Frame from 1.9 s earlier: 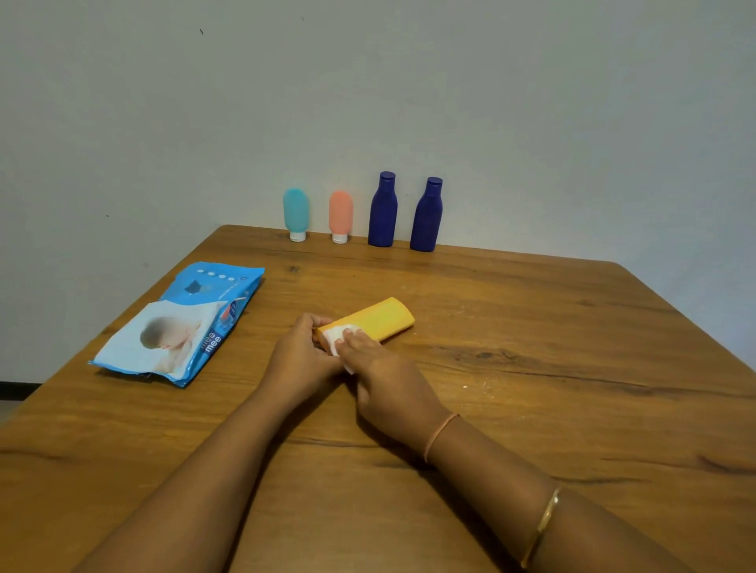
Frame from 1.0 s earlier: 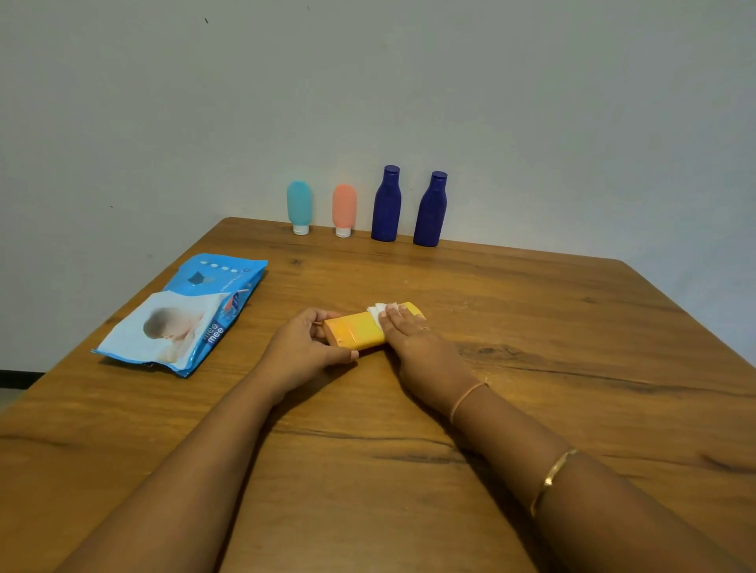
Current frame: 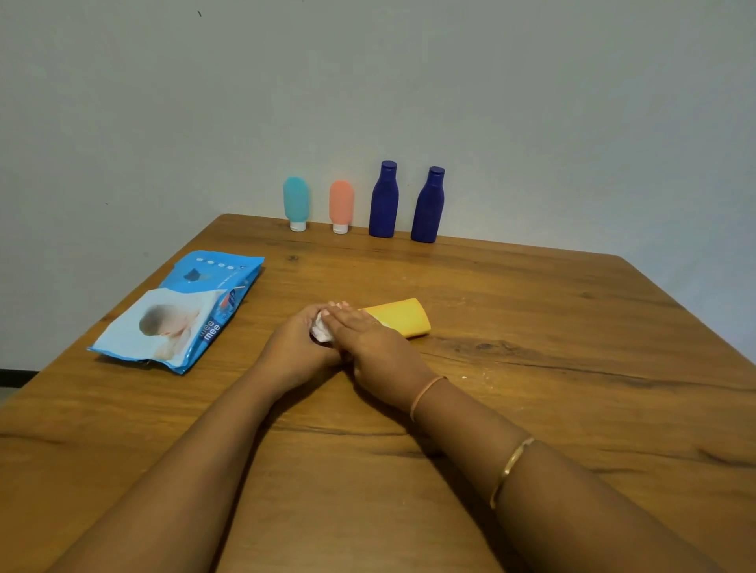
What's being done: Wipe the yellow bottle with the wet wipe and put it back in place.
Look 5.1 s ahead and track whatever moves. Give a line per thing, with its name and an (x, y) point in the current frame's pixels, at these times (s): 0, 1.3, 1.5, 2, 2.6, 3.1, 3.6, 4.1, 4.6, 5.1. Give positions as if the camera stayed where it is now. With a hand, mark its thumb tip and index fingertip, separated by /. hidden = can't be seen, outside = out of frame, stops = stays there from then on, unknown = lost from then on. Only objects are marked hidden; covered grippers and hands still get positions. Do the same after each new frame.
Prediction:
yellow lotion bottle: (380, 319) (374, 322) (384, 320) (373, 322) (373, 322) (364, 328) (364, 297) (360, 310) (360, 320) (356, 325)
white wet wipe: (324, 327) (395, 295) (359, 306) (398, 294) (401, 302) (369, 321) (390, 299) (363, 256) (362, 262) (358, 267)
left hand: (351, 355)/(346, 308) (350, 344)/(334, 314) (347, 344)/(333, 320) (348, 344)/(330, 318) (347, 341)/(330, 317) (343, 335)/(344, 313) (390, 318)/(362, 257) (393, 305)/(367, 256) (387, 310)/(371, 266) (384, 315)/(383, 279)
right hand: (350, 350)/(322, 302) (397, 323)/(386, 277) (352, 344)/(328, 296) (405, 323)/(395, 272) (405, 320)/(390, 284) (377, 330)/(358, 299) (387, 300)/(375, 291) (376, 264)/(355, 237) (366, 278)/(352, 235) (363, 284)/(351, 241)

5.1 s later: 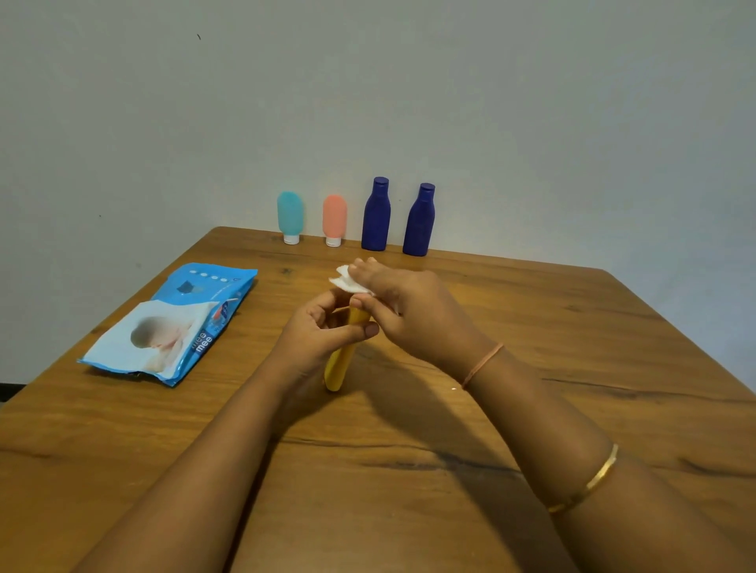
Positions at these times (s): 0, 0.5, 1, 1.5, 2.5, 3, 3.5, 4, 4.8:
yellow lotion bottle: (347, 338) (336, 337) (342, 337) (354, 325) (365, 344) (349, 311) (321, 310) (319, 306) (337, 295)
white wet wipe: (350, 281) (335, 285) (349, 268) (391, 277) (386, 286) (397, 296) (373, 297) (324, 304) (319, 314)
left hand: (375, 328)/(374, 293) (353, 326)/(356, 291) (355, 334)/(354, 289) (377, 330)/(352, 290) (374, 343)/(365, 289) (345, 312)/(349, 306) (337, 308)/(334, 303) (332, 302)/(351, 299) (333, 303)/(350, 301)
right hand: (354, 298)/(343, 256) (346, 283)/(336, 278) (334, 285)/(361, 240) (376, 274)/(386, 255) (356, 313)/(341, 271) (410, 281)/(403, 262) (377, 299)/(383, 263) (325, 342)/(329, 279) (337, 351)/(317, 318)

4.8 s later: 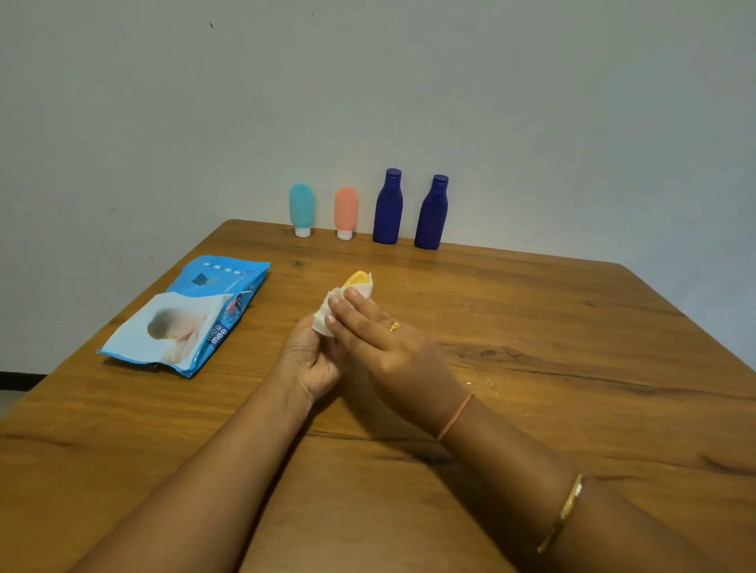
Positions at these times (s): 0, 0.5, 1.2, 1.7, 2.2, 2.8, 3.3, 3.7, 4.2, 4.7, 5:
yellow lotion bottle: (352, 287) (359, 303) (348, 298) (390, 300) (453, 254) (492, 222) (485, 222) stops
white wet wipe: (335, 306) (380, 288) (365, 294) (457, 318) (488, 289) (508, 240) (498, 247) (495, 246) (496, 246) (503, 249) (489, 259)
left hand: (349, 295)/(365, 294) (355, 301)/(372, 298) (355, 301)/(372, 297) (395, 309)/(383, 273) (450, 269)/(431, 237) (482, 234)/(480, 222) (474, 231)/(471, 223) (472, 232)/(470, 223) (472, 237)/(466, 227) (473, 245)/(466, 228) (477, 238)/(475, 230)
right hand: (353, 343)/(333, 310) (382, 320)/(382, 272) (379, 322)/(365, 289) (477, 291)/(455, 289) (463, 271)/(468, 266) (496, 229)/(500, 226) (490, 230)/(494, 227) (488, 229)/(493, 228) (489, 230)/(494, 227) (502, 228)/(506, 233) (489, 250)/(485, 239)

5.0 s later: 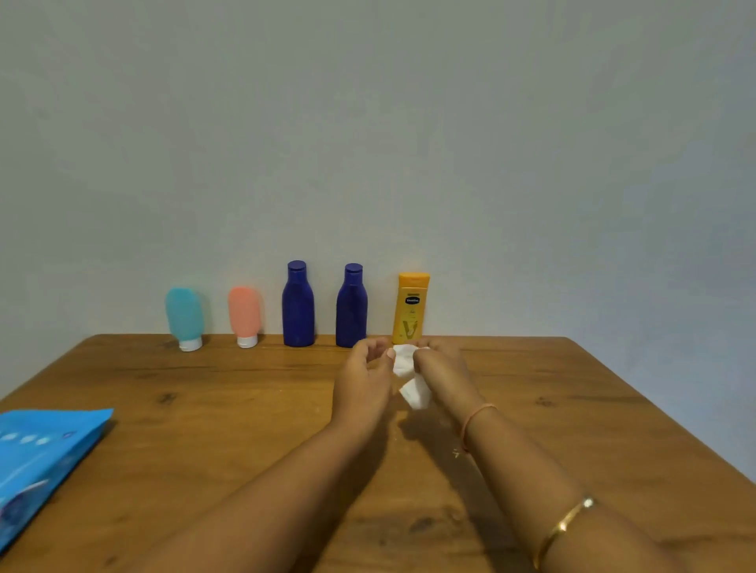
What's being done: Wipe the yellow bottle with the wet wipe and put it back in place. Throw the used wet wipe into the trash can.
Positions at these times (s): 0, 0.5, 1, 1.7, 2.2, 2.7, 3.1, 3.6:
white wet wipe: (410, 373) (250, 545) (147, 546) outside outside outside outside outside
left hand: (391, 348)/(389, 335) (257, 551)/(238, 491) (166, 529)/(159, 497) (27, 371)/(33, 305) outside outside outside outside
right hand: (412, 357)/(407, 341) (254, 528)/(282, 463) (191, 536)/(179, 506) (62, 357)/(73, 350) outside outside outside outside

